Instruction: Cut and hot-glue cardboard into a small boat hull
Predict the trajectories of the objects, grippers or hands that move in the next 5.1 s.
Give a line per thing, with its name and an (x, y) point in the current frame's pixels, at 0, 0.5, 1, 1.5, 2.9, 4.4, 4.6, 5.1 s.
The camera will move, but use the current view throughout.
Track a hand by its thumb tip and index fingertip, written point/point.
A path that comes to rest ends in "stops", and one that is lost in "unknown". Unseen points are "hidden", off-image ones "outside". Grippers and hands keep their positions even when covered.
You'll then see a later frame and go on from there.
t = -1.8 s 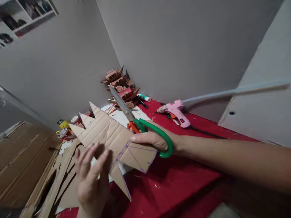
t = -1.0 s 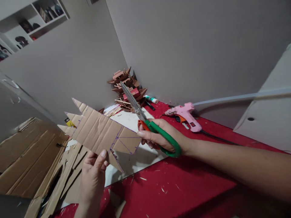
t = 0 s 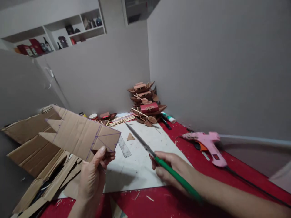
green and orange scissors: (157, 159) (152, 178) stops
cardboard hull cutout with pointed ends: (81, 136) (84, 138) (87, 140) (89, 141) (89, 141) (92, 143) (95, 144) (94, 143)
left hand: (106, 147)/(105, 150) (108, 150)/(108, 147) (114, 152)/(115, 151) (116, 153)/(118, 153) (117, 152)/(120, 154) (114, 152)/(116, 151) (118, 153)/(118, 152) (116, 154)/(118, 151)
right hand: (152, 171)/(158, 171) (147, 198)/(152, 188) (147, 197)/(153, 188) (151, 203)/(154, 189) (146, 197)/(153, 194) (149, 191)/(159, 194) (147, 196)/(155, 194) (146, 192)/(157, 196)

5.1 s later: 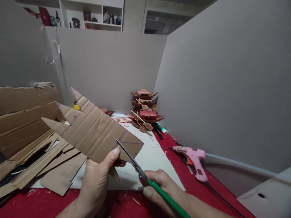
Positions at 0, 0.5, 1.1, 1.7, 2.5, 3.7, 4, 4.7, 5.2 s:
green and orange scissors: (147, 180) (147, 179) (149, 178) (170, 151) (174, 154) (153, 177) stops
cardboard hull cutout with pointed ends: (95, 133) (97, 135) (91, 130) (109, 135) (137, 131) (95, 110) (99, 112) (102, 113) (102, 113)
left hand: (118, 148)/(117, 147) (121, 149)/(119, 151) (113, 146)/(113, 149) (121, 152)/(119, 150) (147, 174)/(141, 157) (116, 144)/(112, 140) (119, 147)/(114, 142) (120, 149)/(112, 151) (121, 149)/(114, 147)
right hand: (143, 192)/(148, 198) (142, 188)/(142, 194) (149, 193)/(148, 193) (164, 160)/(153, 165) (155, 159)/(152, 158) (154, 195)/(149, 190) (150, 195)/(149, 189) (154, 193)/(151, 190) (151, 189)/(152, 190)

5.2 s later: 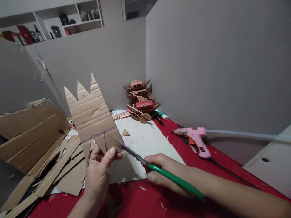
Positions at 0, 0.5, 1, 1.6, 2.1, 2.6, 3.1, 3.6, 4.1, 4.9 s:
green and orange scissors: (149, 165) (149, 166) (147, 167) (147, 167) (148, 168) (153, 150) (152, 164) stops
cardboard hull cutout with pointed ends: (92, 119) (93, 119) (90, 119) (95, 120) (98, 121) (114, 103) (98, 125) (98, 128) (100, 130) (92, 126)
left hand: (115, 147)/(110, 147) (116, 147)/(112, 143) (110, 145)/(107, 150) (115, 147)/(112, 152) (120, 149)/(115, 151) (112, 147)/(109, 135) (108, 140)/(103, 136) (111, 144)/(105, 135) (110, 144)/(108, 135) (103, 143)/(100, 137)
right hand: (146, 178)/(153, 177) (144, 179)/(157, 179) (142, 182)/(155, 179) (143, 181)/(154, 182) (143, 179)/(153, 183) (146, 154)/(159, 165) (149, 180)/(162, 177) (149, 171)/(160, 179) (148, 174)/(162, 180) (154, 174)/(163, 180)

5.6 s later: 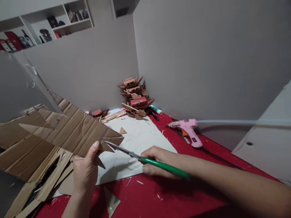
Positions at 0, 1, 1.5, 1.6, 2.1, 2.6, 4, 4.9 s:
green and orange scissors: (143, 159) (144, 159) (143, 157) (144, 156) (151, 137) (150, 136) (140, 159) (140, 162)
cardboard hull cutout with pointed ends: (76, 132) (80, 135) (88, 134) (85, 133) (91, 133) (104, 134) (71, 134) (83, 135)
left hand: (99, 143)/(95, 142) (99, 140)/(98, 141) (101, 142)/(98, 141) (98, 141)/(95, 142) (106, 140)/(103, 137) (115, 143)/(110, 136) (87, 140)/(85, 139) (95, 141)/(94, 139)
right hand: (141, 173)/(152, 171) (142, 173)/(152, 169) (141, 172)/(153, 168) (141, 171)/(154, 167) (143, 144)/(147, 156) (142, 148)/(145, 155) (140, 175)/(151, 166) (138, 173)/(147, 178)

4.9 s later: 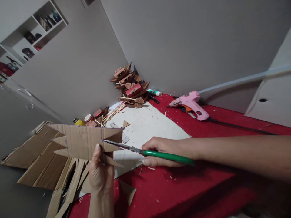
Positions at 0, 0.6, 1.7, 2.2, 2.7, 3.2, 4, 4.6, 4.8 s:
green and orange scissors: (144, 153) (143, 153) (142, 149) (142, 150) (141, 148) (141, 149) (140, 151) (141, 150) (140, 144)
cardboard hull cutout with pointed ends: (84, 142) (89, 143) (92, 141) (94, 142) (93, 142) (93, 141) (96, 143) (99, 153) (99, 143)
left hand: (98, 144)/(95, 143) (102, 148)/(95, 138) (105, 150)/(99, 142) (105, 150)/(100, 143) (103, 150)/(98, 144) (103, 151)/(100, 145) (102, 155)/(99, 150) (102, 159)/(98, 158) (101, 151)/(104, 149)
right hand: (142, 165)/(154, 166) (141, 167)/(152, 160) (140, 161)/(149, 152) (140, 162)/(149, 152) (140, 162)/(148, 150) (140, 162)/(147, 151) (140, 162)/(144, 150) (141, 159)/(143, 147) (139, 154)/(147, 146)

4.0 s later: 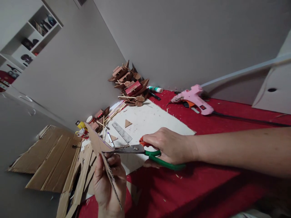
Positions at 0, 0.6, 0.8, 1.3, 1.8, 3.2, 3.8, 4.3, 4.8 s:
green and orange scissors: (144, 151) (144, 150) (143, 144) (143, 138) (142, 143) (142, 133) (143, 130) stops
cardboard hull cutout with pointed ends: (98, 147) (101, 156) (101, 145) (109, 132) (104, 152) hidden (115, 151) (122, 156) (121, 155)
left hand: (105, 158)/(101, 153) (105, 162)/(100, 162) (104, 154)/(106, 152) (120, 145)/(101, 132) (107, 150)/(106, 149) unknown
right hand: (144, 162)/(148, 150) (145, 159)/(146, 147) (142, 154)/(150, 146) (141, 151)/(159, 145) (142, 155)/(149, 145) (142, 141)/(149, 129) (143, 140)/(148, 126) (144, 136)/(146, 122) (145, 134)/(149, 123)

